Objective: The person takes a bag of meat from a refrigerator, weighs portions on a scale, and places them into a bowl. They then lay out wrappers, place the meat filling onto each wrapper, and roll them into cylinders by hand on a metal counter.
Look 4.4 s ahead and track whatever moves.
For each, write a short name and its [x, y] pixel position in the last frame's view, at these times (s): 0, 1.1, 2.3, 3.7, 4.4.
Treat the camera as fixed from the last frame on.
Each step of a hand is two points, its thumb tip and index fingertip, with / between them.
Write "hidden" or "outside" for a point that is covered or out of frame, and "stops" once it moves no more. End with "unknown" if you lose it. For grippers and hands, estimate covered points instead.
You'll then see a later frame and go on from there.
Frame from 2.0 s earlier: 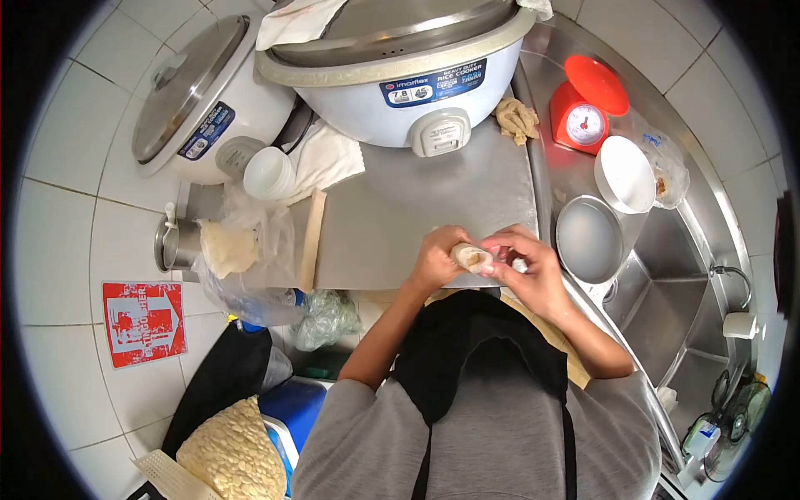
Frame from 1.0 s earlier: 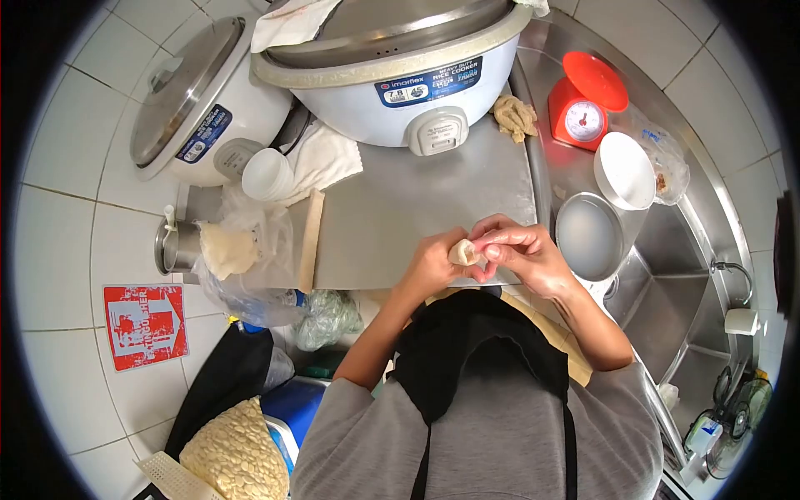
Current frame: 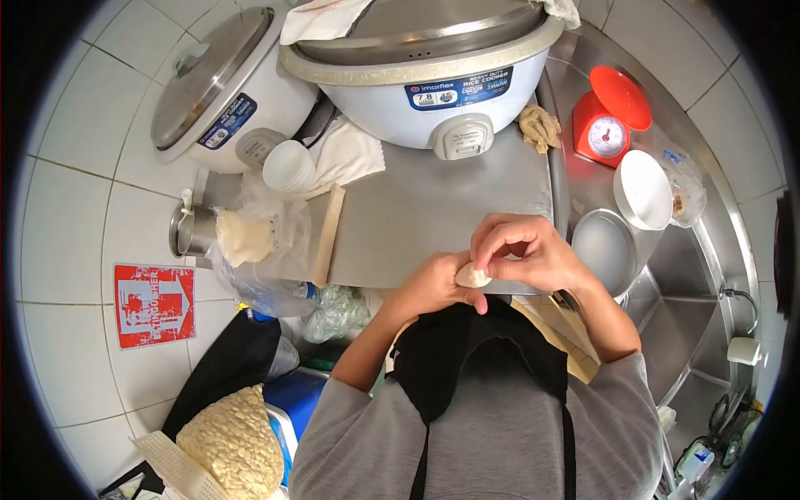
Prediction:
filled spring roll: [470, 275] [478, 272] [438, 246] [462, 229] [437, 235]
left hand: [491, 311]/[482, 271] [497, 304]/[492, 264] [391, 215]/[402, 214] [413, 228]/[403, 216] [415, 224]/[403, 214]
right hand: [486, 268]/[480, 263] [495, 271]/[487, 259] [462, 270]/[459, 246] [507, 225]/[512, 210] [459, 242]/[446, 219]

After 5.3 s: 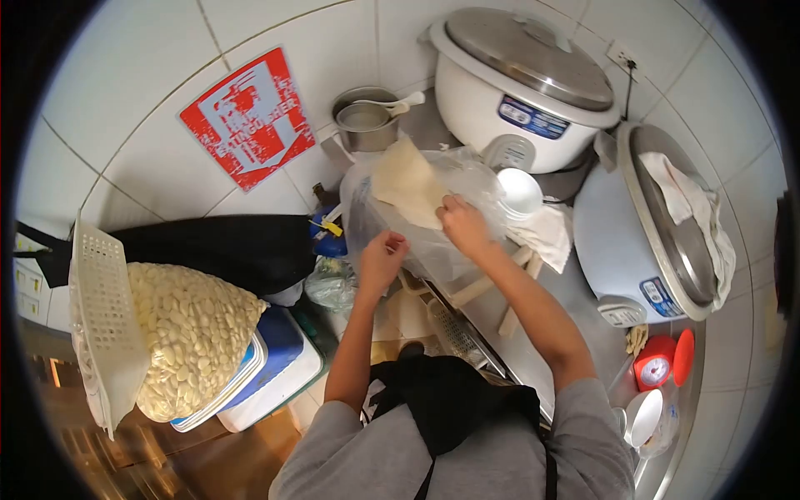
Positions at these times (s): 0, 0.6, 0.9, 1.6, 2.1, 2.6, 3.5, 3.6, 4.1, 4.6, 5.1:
stack of thin wrappers: [409, 182] [403, 179] [408, 180] [409, 165] [429, 170] [439, 165] [435, 182] [438, 197] [427, 209] [432, 221] [432, 221]
thin round wrapper: hidden hidden hidden hidden hidden hidden hidden [384, 152] [286, 122] [426, 115] [661, 325]
left hand: [406, 240]/[400, 238] [382, 222]/[379, 223] [382, 202]/[379, 203] [425, 171]/[422, 167] [437, 172]/[438, 164] [439, 192]/[437, 177] [389, 133]/[395, 139] [355, 113]/[364, 118] [246, 68]/[261, 74] [389, 35]/[388, 48] [577, 257]/[594, 242]
right hand: [440, 217]/[444, 215] [413, 203]/[416, 200] [418, 191]/[421, 188] [433, 144]/[434, 147] [453, 180]/[456, 181] [471, 153]/[472, 157] [473, 192]/[484, 168] [487, 189]/[491, 175] [491, 181]/[490, 182] [413, 141]/[456, 89] [655, 310]/[655, 300]

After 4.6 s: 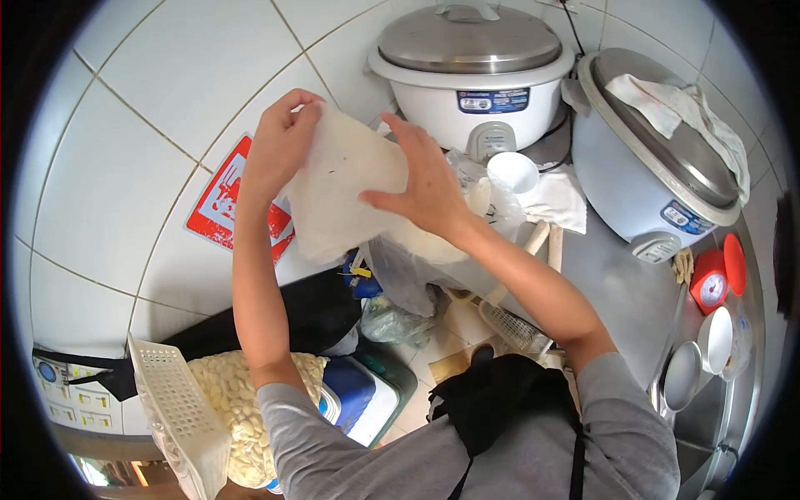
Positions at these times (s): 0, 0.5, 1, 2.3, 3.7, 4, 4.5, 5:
stack of thin wrappers: [440, 240] [440, 240] [440, 240] [432, 218] [490, 262] [460, 211] stops
thin round wrapper: [346, 181] [670, 262] [640, 338] [640, 320] hidden hidden hidden hidden
thin round wrapper: hidden hidden hidden hidden [420, 91] [497, 101] [655, 292] [627, 319]
left hand: [314, 102]/[321, 112] [570, 223]/[582, 201] [607, 301]/[608, 286] [417, 171]/[415, 170] outside outside [657, 226]/[656, 221] [615, 268]/[609, 261]
right hand: [379, 182]/[394, 119] [674, 239]/[670, 229] [659, 338]/[661, 325] [442, 182]/[444, 173] [509, 235]/[508, 211] [529, 191]/[559, 148] [704, 308]/[703, 308] [675, 307]/[677, 303]

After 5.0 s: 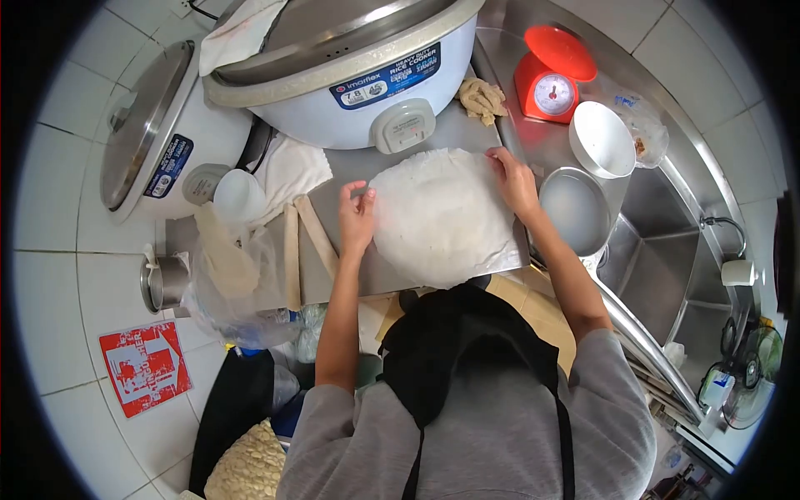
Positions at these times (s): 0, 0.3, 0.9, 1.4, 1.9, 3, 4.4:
thin round wrapper: [440, 215] [434, 214] [446, 195] stops
clear plastic bag of meat: [640, 127] [640, 127] [640, 127] [639, 107] [646, 111] [639, 107] [646, 108]
left hand: [373, 188]/[367, 184] [415, 251]/[408, 231] [467, 181]/[466, 161] [659, 134]/[662, 114] [650, 104]/[649, 99] [648, 113]/[647, 114] [659, 121]/[660, 124]
right hand: [491, 158]/[492, 153] [484, 206]/[484, 196] [575, 171]/[576, 162] [644, 147]/[642, 137] [645, 135]/[642, 126] [629, 147]/[628, 145] [643, 146]/[638, 136]

